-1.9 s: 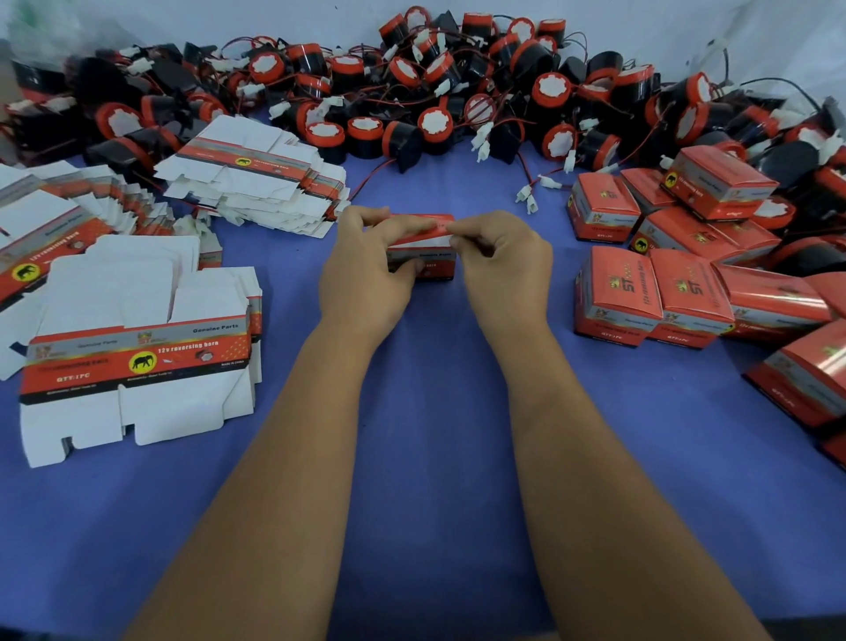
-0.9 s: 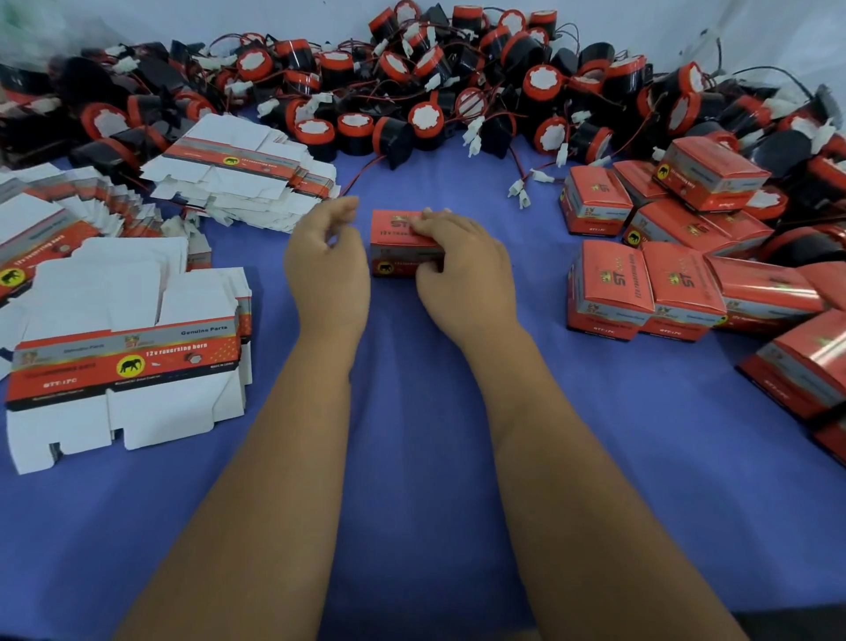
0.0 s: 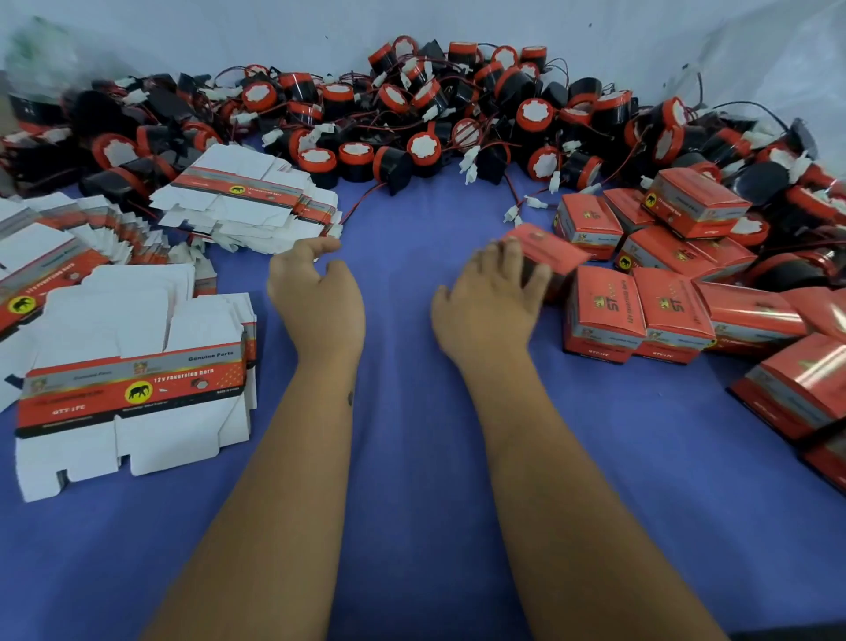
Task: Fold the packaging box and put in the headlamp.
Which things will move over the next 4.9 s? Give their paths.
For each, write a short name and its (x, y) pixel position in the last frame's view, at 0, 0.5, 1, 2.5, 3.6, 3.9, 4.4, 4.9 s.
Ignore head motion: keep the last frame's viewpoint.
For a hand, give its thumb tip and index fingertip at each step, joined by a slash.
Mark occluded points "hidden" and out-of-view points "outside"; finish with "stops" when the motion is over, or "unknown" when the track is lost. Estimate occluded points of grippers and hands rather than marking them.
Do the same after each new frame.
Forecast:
red packaging box: (545, 258) (607, 270) stops
red and white folding box: (238, 189) (238, 189) (283, 206) (416, 241) (361, 263) (382, 263) (413, 253) (416, 256)
left hand: (324, 269)/(337, 236) (328, 247)/(310, 197) (319, 249)/(320, 230) (365, 230)/(364, 220) (311, 245)/(331, 230) (338, 237)/(368, 233) (368, 217)/(396, 196) (358, 199)/(392, 212)
right hand: (450, 283)/(484, 246) (409, 293)/(403, 276) (409, 293)/(405, 277) (463, 258)/(451, 238) (401, 323)/(375, 240) (383, 278)/(408, 238) (428, 226)/(454, 194) (439, 238)/(434, 213)

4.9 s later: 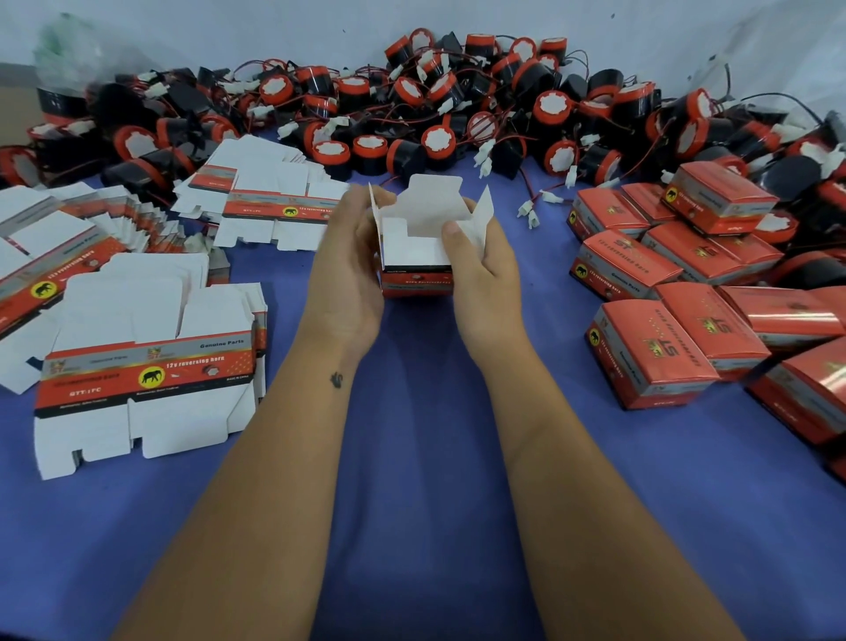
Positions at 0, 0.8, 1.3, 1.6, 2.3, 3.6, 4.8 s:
red and white folding box: (426, 247) (424, 246) (421, 256) (425, 254) (435, 269) (392, 228) (393, 249)
red and black wired headlamp: (508, 156) (508, 156) (508, 156) (508, 156) (508, 156) (511, 155) (483, 163)
left hand: (369, 189)/(402, 202) (388, 233)/(402, 191) (384, 228)/(413, 228) (402, 244)/(418, 206) (392, 217)/(372, 172) (415, 239)/(359, 217) (352, 243)/(345, 211)
right hand: (450, 230)/(446, 204) (489, 201)/(442, 194) (455, 229)/(442, 227) (448, 247)/(455, 213) (460, 217)/(442, 214) (502, 237)/(506, 242) (483, 196)/(473, 141)

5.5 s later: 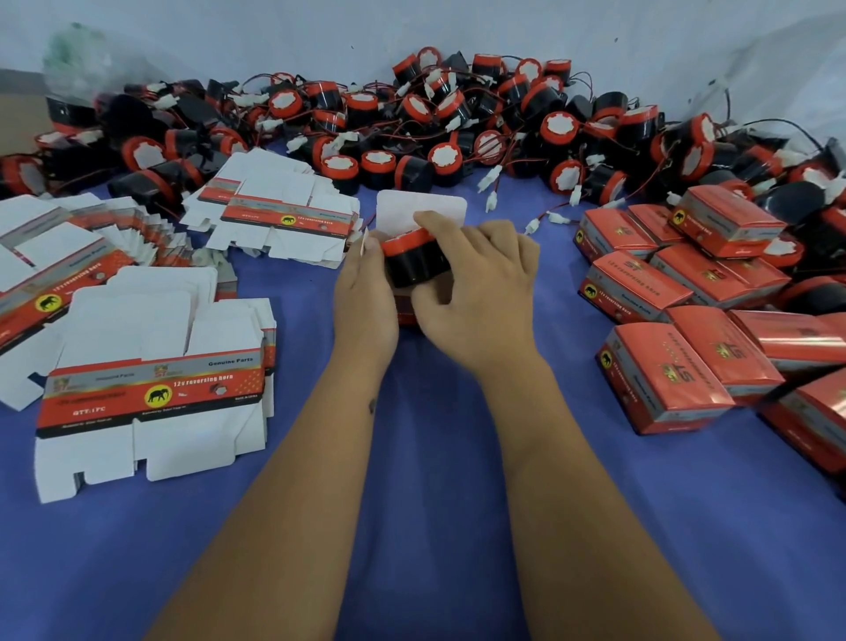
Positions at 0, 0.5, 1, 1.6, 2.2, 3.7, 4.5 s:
red and black wired headlamp: (415, 256) (412, 247) (406, 278) (406, 274) (404, 277) (405, 280) hidden
left hand: (366, 236)/(396, 229) (374, 238)/(415, 232) (408, 262)/(407, 237) (399, 257)/(398, 234) (421, 266)/(404, 236) (379, 253)/(410, 236) (389, 258)/(405, 251)
right hand: (431, 276)/(422, 215) (408, 279)/(433, 251) (477, 234)/(474, 258) (499, 220)/(494, 249) (481, 204)/(453, 234) (448, 267)/(448, 242) (479, 294)/(448, 269)

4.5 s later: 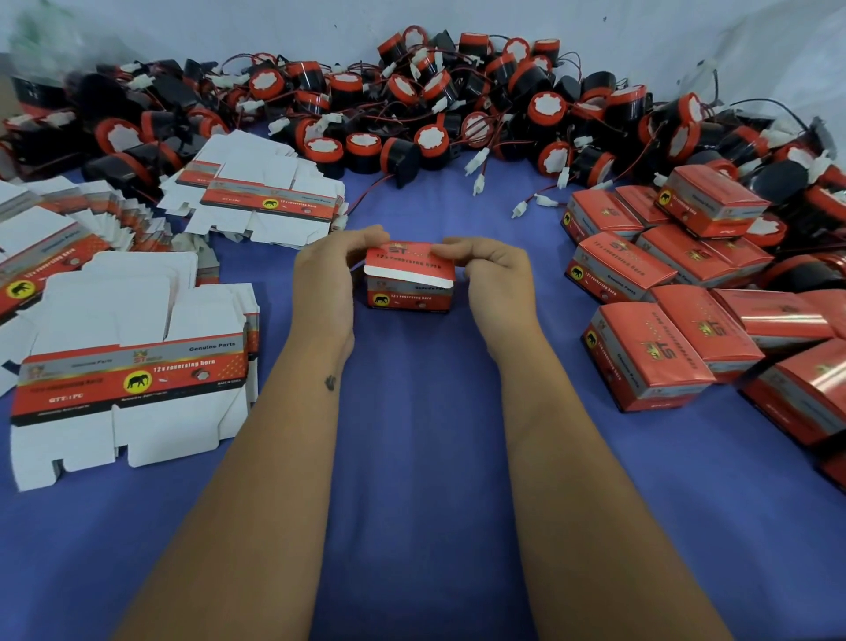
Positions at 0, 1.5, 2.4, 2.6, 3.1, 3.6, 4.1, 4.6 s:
red and white folding box: (410, 275) (420, 262) (413, 255) (413, 254) (414, 248) (429, 269) (523, 236) (579, 258)
left hand: (374, 240)/(389, 232) (401, 253)/(413, 222) (400, 268)/(402, 233) (396, 265)/(403, 237) (395, 257)/(407, 234) (374, 244)/(395, 221) (368, 231)/(394, 226) (382, 268)/(380, 249)
right hand: (466, 276)/(434, 251) (436, 249)/(446, 220) (442, 259)/(435, 250) (434, 269)/(433, 258) (432, 262)/(437, 269) (505, 249)/(509, 228) (481, 264)/(465, 250) (463, 257)/(464, 244)

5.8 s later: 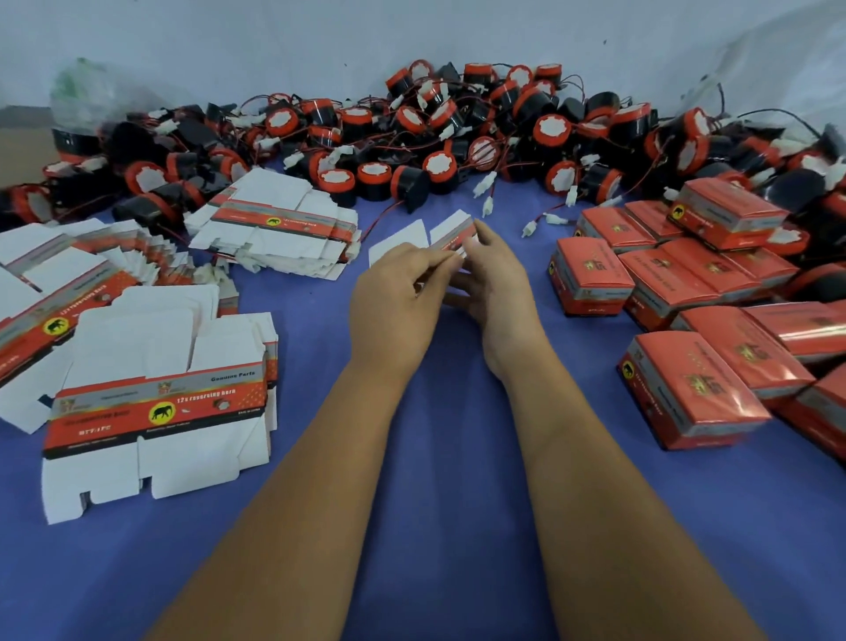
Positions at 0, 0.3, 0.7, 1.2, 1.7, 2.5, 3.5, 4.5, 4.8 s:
red and white folding box: (426, 243) (428, 249) (420, 246) (396, 262) (398, 263) (437, 268) (428, 284) (425, 256) (365, 232)
left hand: (448, 255)/(458, 252) (452, 261)/(425, 223) (445, 303)/(374, 197) (358, 250)/(386, 217) (344, 241)/(374, 224) (399, 234)/(429, 221) (403, 255)/(422, 247) (424, 255)/(413, 233) (404, 250)/(342, 242)
right hand: (461, 244)/(453, 230) (464, 264)/(440, 237) (473, 259)/(469, 230) (423, 281)/(434, 229) (400, 286)/(423, 223) (450, 259)/(438, 237) (444, 255)/(428, 241) (452, 266)/(461, 216) (470, 266)/(473, 251)

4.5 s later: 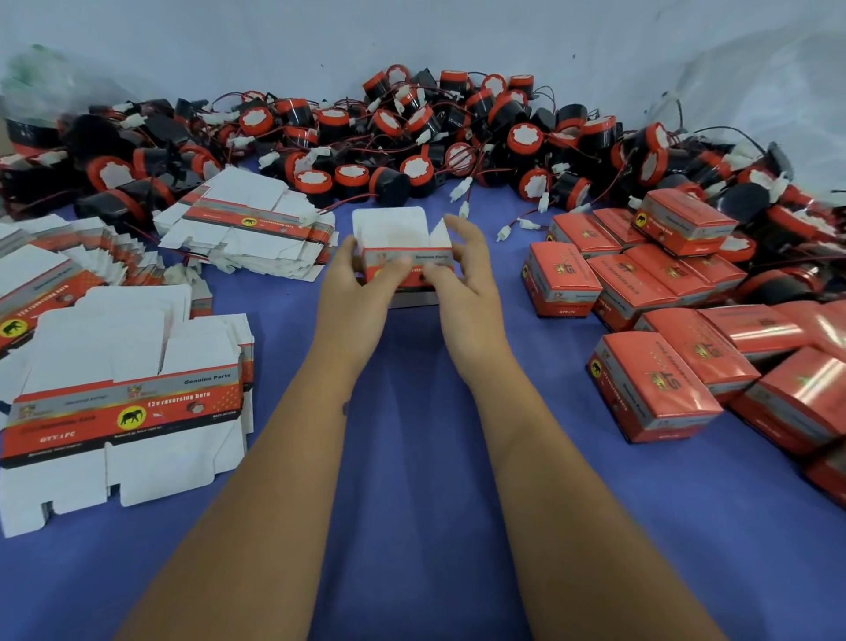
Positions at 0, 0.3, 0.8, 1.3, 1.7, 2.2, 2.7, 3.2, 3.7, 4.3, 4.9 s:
red and white folding box: (403, 259) (345, 236) (355, 237) (350, 236) (335, 235) (343, 241) (373, 282) (380, 283) (383, 250) (389, 265) (387, 270)
red and black wired headlamp: (570, 190) (570, 190) (570, 190) (483, 206) (435, 244) (427, 212) (374, 233) (373, 247) (366, 266) (371, 271) (364, 268)
left hand: (403, 258)/(391, 236) (382, 252)/(320, 243) (387, 252)/(327, 230) (382, 250)/(325, 234) (377, 247)/(307, 231) (357, 258)/(302, 221) (348, 267)/(358, 221) (344, 276)/(357, 234) (371, 263)/(366, 232) (370, 261)/(366, 228) (377, 264)/(378, 242)
right hand: (430, 269)/(439, 220) (447, 269)/(449, 254) (501, 223)/(519, 220) (458, 266)/(465, 258) (477, 266)/(477, 268) (448, 242)/(441, 194) (409, 265)/(388, 213) (363, 268)/(385, 225) (395, 264)/(392, 264) (455, 205)/(453, 202) (371, 233)/(364, 231)

